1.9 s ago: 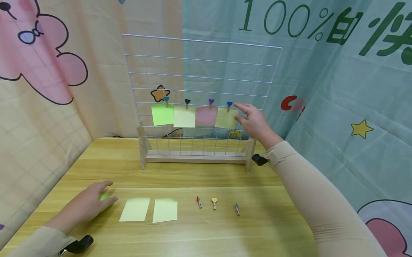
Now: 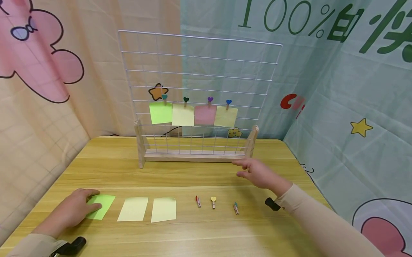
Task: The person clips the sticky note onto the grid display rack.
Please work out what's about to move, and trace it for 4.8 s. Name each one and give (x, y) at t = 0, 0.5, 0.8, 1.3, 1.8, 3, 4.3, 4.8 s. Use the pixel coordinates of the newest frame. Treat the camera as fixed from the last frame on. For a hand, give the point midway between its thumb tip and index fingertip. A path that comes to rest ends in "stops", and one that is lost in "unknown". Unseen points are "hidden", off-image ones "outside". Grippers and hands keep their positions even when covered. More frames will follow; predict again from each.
bright green sticky note: (100, 206) (100, 206) (101, 206) (99, 208) (103, 203) (163, 159) (228, 127) (233, 124)
left hand: (98, 200) (98, 201) (98, 202) (94, 201) (95, 194) (153, 152) (221, 119) (227, 115)
right hand: (233, 169) (234, 181) (234, 191) (235, 205) stops

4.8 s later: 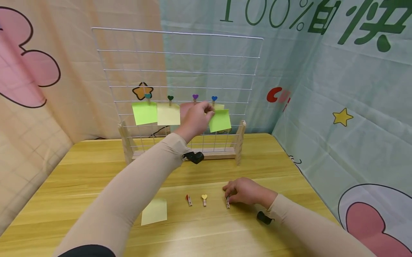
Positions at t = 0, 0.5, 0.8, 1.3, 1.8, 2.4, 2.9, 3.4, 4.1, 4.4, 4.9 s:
bright green sticky note: (220, 121) (225, 119) (225, 118) (229, 117) (232, 116) (237, 115) stops
teal heart clothespin: (227, 202) (229, 197) (230, 190) (233, 172) (240, 150) (239, 141) (243, 134) (245, 123) (247, 104) (245, 102) (244, 100)
left hand: (213, 112) (218, 110) (219, 109) (223, 107) (226, 105) (232, 102) stops
right hand: (226, 202) (228, 196) (230, 189) (232, 173) (240, 150) (242, 140) (244, 134) (246, 123) (246, 103) (244, 100) (242, 98)

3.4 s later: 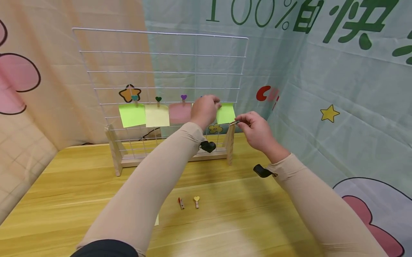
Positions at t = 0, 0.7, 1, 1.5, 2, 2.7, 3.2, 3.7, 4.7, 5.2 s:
teal heart clothespin: (235, 123) (236, 103) (235, 101) (233, 99) stops
right hand: (236, 122) (235, 103) (233, 100) stops

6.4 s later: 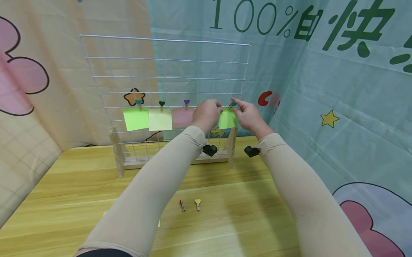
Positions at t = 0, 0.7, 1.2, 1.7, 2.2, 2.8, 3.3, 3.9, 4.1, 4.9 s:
left hand: (221, 107) (220, 104) (221, 107) (220, 111) (206, 121) (182, 134) (167, 144) (151, 157) (147, 162) (130, 177)
right hand: (230, 102) (230, 100) (230, 100) (230, 100) (231, 103) (227, 112) (216, 124) (204, 140) (201, 145) (192, 168)

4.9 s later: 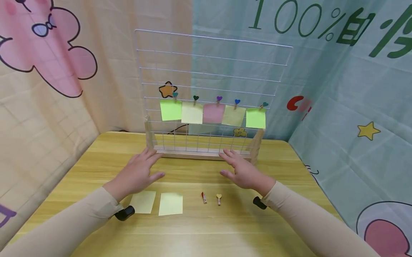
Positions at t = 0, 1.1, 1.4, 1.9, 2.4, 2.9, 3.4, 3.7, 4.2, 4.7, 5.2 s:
left hand: (161, 165) (146, 193) (144, 194) (142, 196) (141, 197) (141, 197) (139, 199) stops
right hand: (218, 163) (213, 191) (214, 194) (215, 196) (216, 197) (216, 197) (216, 198) stops

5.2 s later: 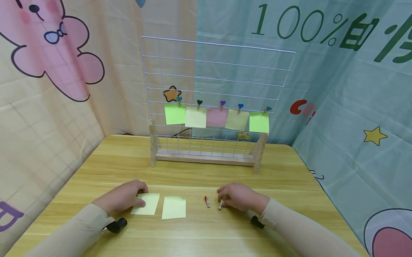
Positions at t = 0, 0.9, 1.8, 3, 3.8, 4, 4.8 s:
pale yellow sticky note: (146, 203) (147, 198) (157, 185) (180, 162) (192, 148) stops
yellow heart clothespin: (221, 203) (220, 198) (220, 196) (220, 193) (221, 190) (220, 190) (218, 187)
left hand: (144, 203) (142, 191) (153, 176) (176, 152) (185, 137) stops
right hand: (220, 205) (220, 201) (219, 197) (220, 194) (219, 189) stops

